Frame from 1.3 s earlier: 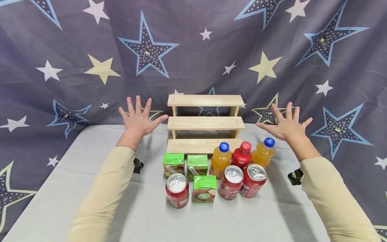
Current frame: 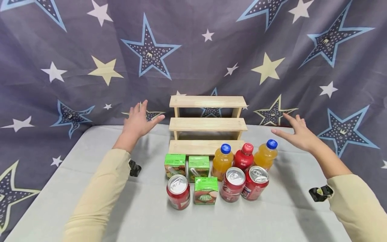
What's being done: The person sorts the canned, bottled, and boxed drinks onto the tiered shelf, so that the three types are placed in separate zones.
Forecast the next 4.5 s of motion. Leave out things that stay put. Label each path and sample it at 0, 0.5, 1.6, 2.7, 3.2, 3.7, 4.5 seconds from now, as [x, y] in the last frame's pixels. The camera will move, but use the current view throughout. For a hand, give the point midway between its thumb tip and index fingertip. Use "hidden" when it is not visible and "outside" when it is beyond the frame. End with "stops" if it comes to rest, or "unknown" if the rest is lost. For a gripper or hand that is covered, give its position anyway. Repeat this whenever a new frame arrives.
orange soda bottle with blue cap: [266, 155] [266, 155] [267, 153] [250, 112] [225, 93] [203, 85] [185, 84]
left hand: [151, 108] [161, 113] [172, 120] stops
right hand: [274, 122] [265, 139] [264, 148] [251, 97] [224, 77] [200, 70] [180, 70]

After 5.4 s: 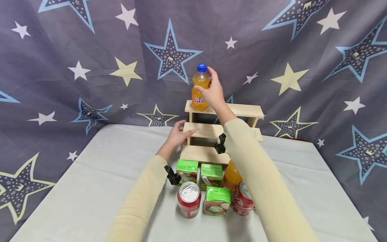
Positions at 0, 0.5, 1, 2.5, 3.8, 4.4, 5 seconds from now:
right hand: [198, 76] [208, 80] [217, 92] [253, 147] [252, 168] [249, 163] [254, 161]

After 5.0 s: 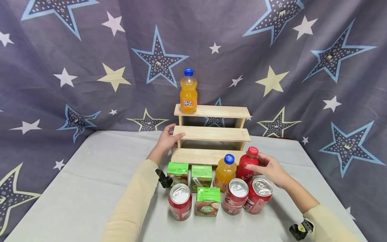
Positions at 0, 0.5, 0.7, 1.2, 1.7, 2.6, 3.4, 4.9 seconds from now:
red bottle with red cap: [247, 165] [251, 162] [252, 161] [253, 158] [253, 148] [249, 136] [242, 123] [225, 97]
right hand: [243, 161] [247, 155] [248, 154] [250, 150] [250, 141] [246, 126] [238, 113] [221, 87]

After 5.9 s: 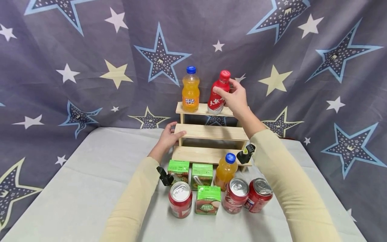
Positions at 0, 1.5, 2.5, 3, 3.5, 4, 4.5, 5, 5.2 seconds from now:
red bottle with red cap: [219, 93] [210, 92] stops
right hand: [216, 83] [208, 82] [205, 80] [208, 83] [213, 88] [219, 102] [224, 116] [226, 138] [226, 146]

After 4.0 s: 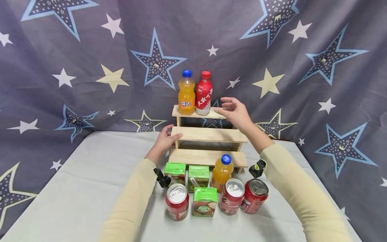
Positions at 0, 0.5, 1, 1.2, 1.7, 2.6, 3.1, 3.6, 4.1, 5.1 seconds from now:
orange soda bottle with blue cap: [222, 172] [222, 172] [222, 172] [222, 172] [222, 172] [222, 172] [222, 172] [222, 172] [223, 172] [229, 166]
right hand: [214, 104] [219, 118] [221, 140] [221, 147] [221, 159] [219, 164] [218, 164] [218, 166] [218, 166] [226, 159]

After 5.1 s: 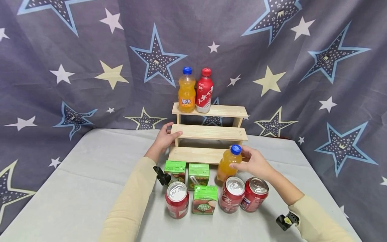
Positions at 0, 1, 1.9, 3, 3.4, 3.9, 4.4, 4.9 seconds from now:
orange soda bottle with blue cap: [229, 164] [240, 147] [243, 134] [241, 111] [238, 104] [233, 96] [229, 93] [225, 93]
right hand: [226, 157] [240, 135] [242, 122] [239, 99] [237, 91] [233, 83] [229, 81] [223, 82]

